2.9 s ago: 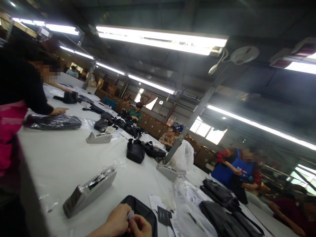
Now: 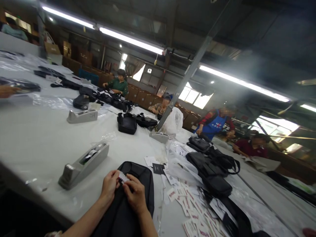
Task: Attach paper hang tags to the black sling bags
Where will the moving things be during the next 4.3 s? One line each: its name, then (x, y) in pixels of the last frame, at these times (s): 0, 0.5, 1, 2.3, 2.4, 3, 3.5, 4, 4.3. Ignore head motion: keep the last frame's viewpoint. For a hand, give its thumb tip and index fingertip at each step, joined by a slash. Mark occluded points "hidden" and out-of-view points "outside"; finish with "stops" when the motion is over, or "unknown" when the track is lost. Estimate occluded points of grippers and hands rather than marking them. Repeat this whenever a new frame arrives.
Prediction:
black sling bag: (127, 203) (127, 203) hidden (123, 210) (123, 209) (122, 210) (122, 212) (121, 215) (117, 213)
small white paper wrap: (123, 178) (123, 179) hidden (126, 186) stops
white hang tag with red logo: hidden hidden hidden hidden hidden hidden (142, 209) (142, 195) (116, 207)
left hand: (120, 170)/(120, 174) (129, 182)/(124, 184) unknown
right hand: (127, 185)/(125, 183) (131, 181)/(136, 177) (157, 206)/(155, 197) (144, 184)/(140, 187) (141, 182)/(138, 185) (143, 184)/(139, 183) (146, 209)/(143, 195) (142, 199)/(139, 197) (118, 211)/(112, 212)

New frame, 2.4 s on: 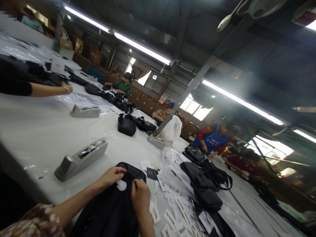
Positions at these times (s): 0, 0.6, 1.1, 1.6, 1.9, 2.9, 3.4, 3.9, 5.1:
white hang tag with red logo: hidden hidden (134, 207) (136, 193) (111, 201) (131, 173) (132, 171) (133, 177) (132, 184)
left hand: (124, 174)/(127, 172) (120, 170)/(120, 173) (117, 170)/(117, 173) (118, 170)/(118, 173) (115, 170)/(114, 174) (127, 172)/(125, 174) (128, 175)/(126, 180) (127, 175)/(126, 180) (125, 180)/(124, 184)
right hand: (135, 182)/(132, 185) (138, 184)/(134, 182) (137, 208)/(135, 195) (135, 198)/(132, 195) (111, 207)/(105, 206) (136, 174)/(133, 172) (131, 174)/(129, 177) (130, 178)/(126, 179) (125, 183)/(124, 179)

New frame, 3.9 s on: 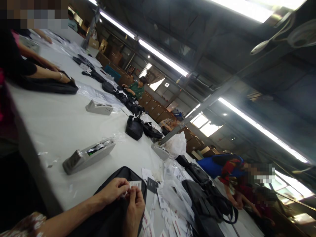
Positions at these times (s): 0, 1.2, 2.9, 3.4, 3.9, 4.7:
black sling bag: (115, 209) (115, 209) hidden hidden (113, 227) (113, 227)
white hang tag with red logo: (135, 186) (132, 194) (117, 176) stops
black and white barcode hang tag set: (152, 185) (152, 185) (152, 185) (178, 199) outside outside
right hand: (134, 188)/(129, 189) (128, 193)/(127, 187) (162, 185)/(162, 187) (191, 183)/(188, 188) outside outside

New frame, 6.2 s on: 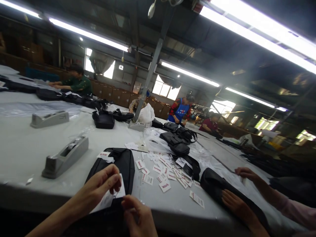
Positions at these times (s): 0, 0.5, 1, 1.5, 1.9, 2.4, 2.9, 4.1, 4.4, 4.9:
black sling bag: (116, 172) (116, 172) (116, 172) (108, 170) (105, 171) (104, 171) (105, 175) (108, 176) stops
black and white barcode hang tag set: (111, 196) (116, 209) (118, 185) (121, 175) (114, 176) (113, 174) (115, 170) (115, 161) stops
left hand: (120, 177)/(119, 185) (123, 179)/(120, 186) (109, 142)/(110, 146) (114, 152)/(114, 146) (109, 150)/(114, 151) (113, 145)/(111, 151) (111, 151)/(116, 149) (111, 142)/(114, 143) (113, 142)/(114, 143) (111, 140)/(111, 142)
right hand: (125, 211)/(123, 200) (123, 186)/(120, 187) (130, 179)/(126, 183) (127, 160)/(125, 164) (118, 151)/(117, 154) (118, 151)/(117, 153) (118, 148)/(116, 152) (114, 143)/(114, 144) (114, 143)/(114, 145) (119, 143)/(119, 144)

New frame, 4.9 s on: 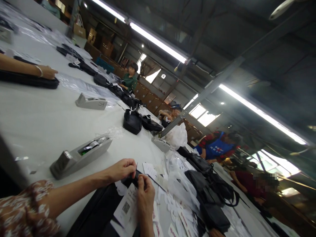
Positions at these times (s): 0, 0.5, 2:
black and white barcode hang tag set: (127, 209) (123, 221) (128, 213)
left hand: (135, 170)/(133, 173) (126, 201)/(123, 201) (124, 210)/(119, 202)
right hand: (142, 177)/(140, 175) (129, 211)/(143, 185) (132, 211)/(131, 206)

